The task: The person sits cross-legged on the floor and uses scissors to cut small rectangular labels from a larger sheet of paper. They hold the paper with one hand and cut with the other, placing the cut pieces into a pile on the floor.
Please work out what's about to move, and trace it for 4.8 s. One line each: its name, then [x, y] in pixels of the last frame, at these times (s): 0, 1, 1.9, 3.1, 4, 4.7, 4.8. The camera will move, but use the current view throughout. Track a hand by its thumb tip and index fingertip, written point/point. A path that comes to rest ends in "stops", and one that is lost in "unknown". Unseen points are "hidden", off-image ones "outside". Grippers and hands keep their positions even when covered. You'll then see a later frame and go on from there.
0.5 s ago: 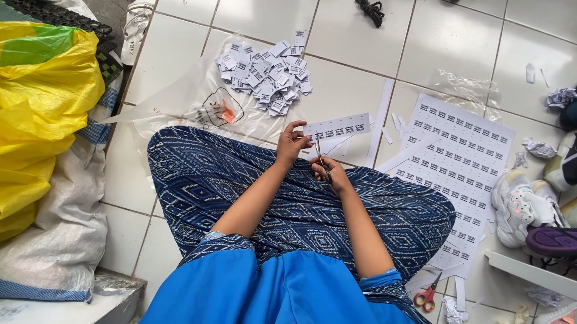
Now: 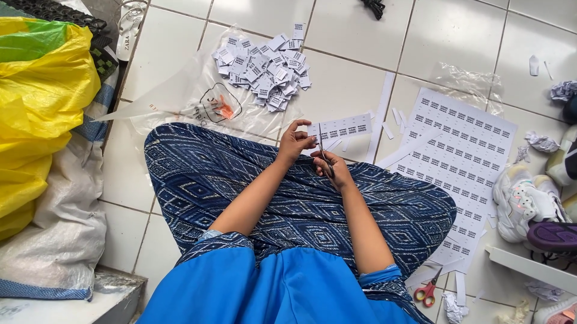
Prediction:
small cut paper label: hidden hidden hidden [316, 137] [315, 137] [268, 116] [271, 112]
left hand: [315, 138]/[310, 123] [317, 140]/[311, 124] [317, 140]/[311, 125] [320, 143]/[314, 128] [320, 143]/[313, 128] [279, 120]/[265, 107] [274, 126]/[261, 112]

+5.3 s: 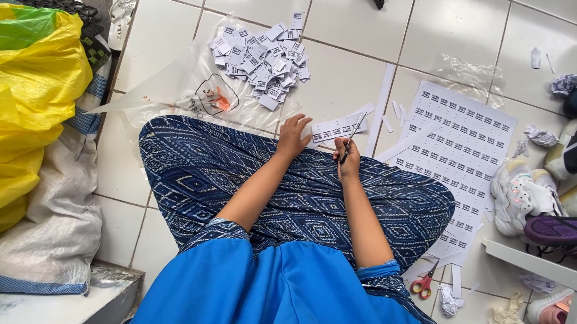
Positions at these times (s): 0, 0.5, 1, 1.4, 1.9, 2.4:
black-handled scissors: [349, 142] [346, 142] [348, 143] [371, 144] [370, 141] [346, 141]
strip of printed paper labels: [339, 127] [338, 128] [327, 121] [331, 134] [327, 134] [298, 131]
right hand: [336, 136]/[339, 141] [331, 138]/[335, 142] [331, 140]/[338, 141] [352, 142]/[363, 140] [345, 140]/[359, 135] [327, 144]/[336, 137]

